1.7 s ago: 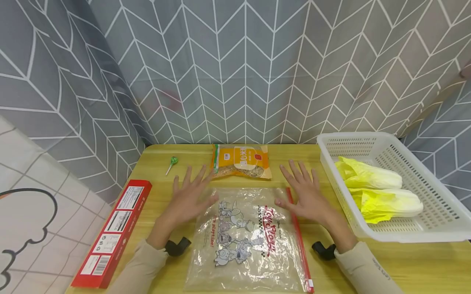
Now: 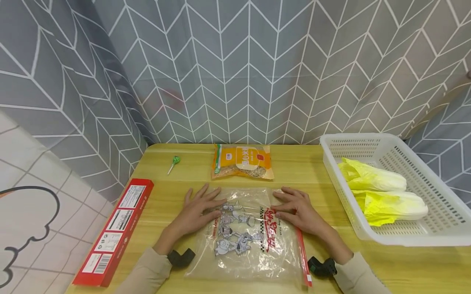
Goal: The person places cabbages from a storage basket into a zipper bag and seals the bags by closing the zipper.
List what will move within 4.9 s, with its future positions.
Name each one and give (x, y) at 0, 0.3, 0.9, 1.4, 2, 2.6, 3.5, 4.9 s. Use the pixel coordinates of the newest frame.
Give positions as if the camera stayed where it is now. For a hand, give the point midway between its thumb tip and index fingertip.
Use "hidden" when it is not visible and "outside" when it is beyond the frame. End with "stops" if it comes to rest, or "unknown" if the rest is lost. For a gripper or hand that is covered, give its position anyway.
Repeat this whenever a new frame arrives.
clear printed zipper bag with red zip: (247, 232) (247, 229) (244, 205) (241, 201) (240, 199) (238, 197) (232, 196) (226, 184)
left hand: (221, 208) (221, 204) (216, 180) (215, 180) (217, 193) (229, 203) (222, 200) (227, 200)
right hand: (272, 213) (273, 208) (267, 183) (262, 189) (262, 207) (261, 204) (261, 207) (261, 198)

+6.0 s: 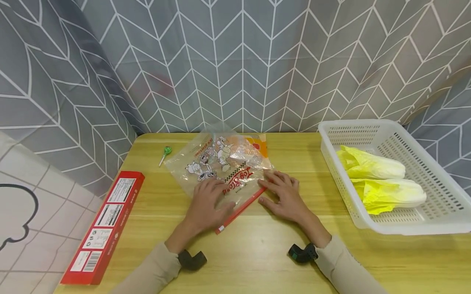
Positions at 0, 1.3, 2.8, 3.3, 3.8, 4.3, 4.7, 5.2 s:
clear printed zipper bag with red zip: (219, 169) (217, 163) (213, 163) stops
left hand: (231, 196) (224, 197) (222, 192) stops
right hand: (257, 190) (265, 179) (277, 162) (301, 151) (331, 141) (357, 146) (372, 156) (382, 174)

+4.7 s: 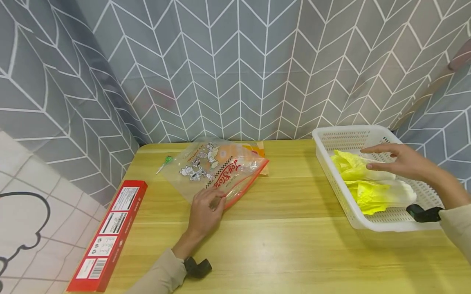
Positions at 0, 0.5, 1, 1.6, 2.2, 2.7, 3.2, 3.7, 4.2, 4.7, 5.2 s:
yellow-white napa cabbage: (382, 195) (382, 195) (382, 195) (382, 195) (381, 197) (381, 195) (382, 195) (381, 185) (382, 178) (383, 169) (371, 152)
right hand: (364, 160) (374, 176) (381, 187) (380, 190) (381, 193) (382, 191) (383, 193) (387, 183) (390, 173) (400, 160) (386, 144)

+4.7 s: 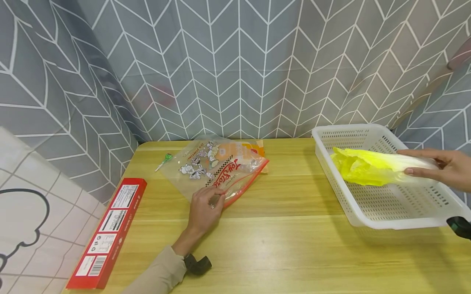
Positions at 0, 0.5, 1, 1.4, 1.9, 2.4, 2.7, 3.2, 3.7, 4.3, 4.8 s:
yellow-white napa cabbage: (383, 168) (372, 151) (328, 150) (301, 152) (272, 160) (258, 169) (256, 175) (257, 188) (257, 191) stops
left hand: (222, 196) (223, 194) (223, 194) (222, 195) (223, 194) (222, 194) (222, 194) (221, 193) (217, 191) (215, 189) (212, 188)
right hand: (400, 160) (387, 144) (343, 144) (313, 147) (284, 155) (271, 164) (270, 168) (269, 179) (266, 184) (265, 187) (264, 187)

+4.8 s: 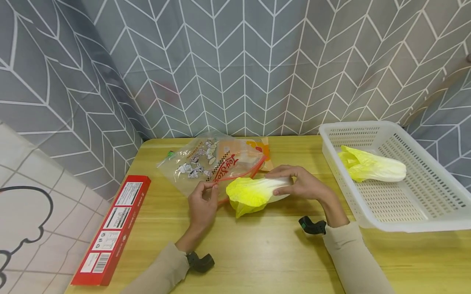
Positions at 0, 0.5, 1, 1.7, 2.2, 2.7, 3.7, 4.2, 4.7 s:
yellow-white napa cabbage: (258, 194) (258, 194) (259, 184) (253, 186) (255, 181) (252, 183) (248, 171) (244, 175) (244, 175)
right hand: (267, 187) (268, 186) (271, 174) (263, 181) (265, 173) (259, 178) (257, 169) (252, 176) (255, 177)

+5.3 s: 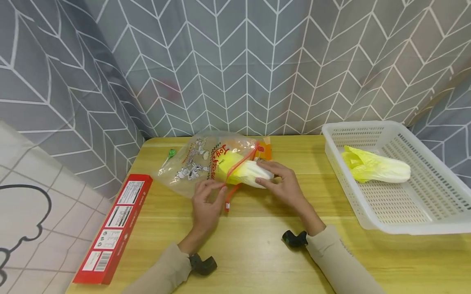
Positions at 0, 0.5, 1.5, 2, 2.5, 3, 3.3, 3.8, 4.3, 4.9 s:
yellow-white napa cabbage: (243, 170) (247, 158) (235, 164) (226, 162) (222, 161) (217, 163) (220, 159) (218, 163) (212, 167) (210, 168)
right hand: (255, 172) (260, 162) (248, 166) (239, 168) (237, 165) (232, 170) (233, 170) (232, 172) (225, 178) (225, 181)

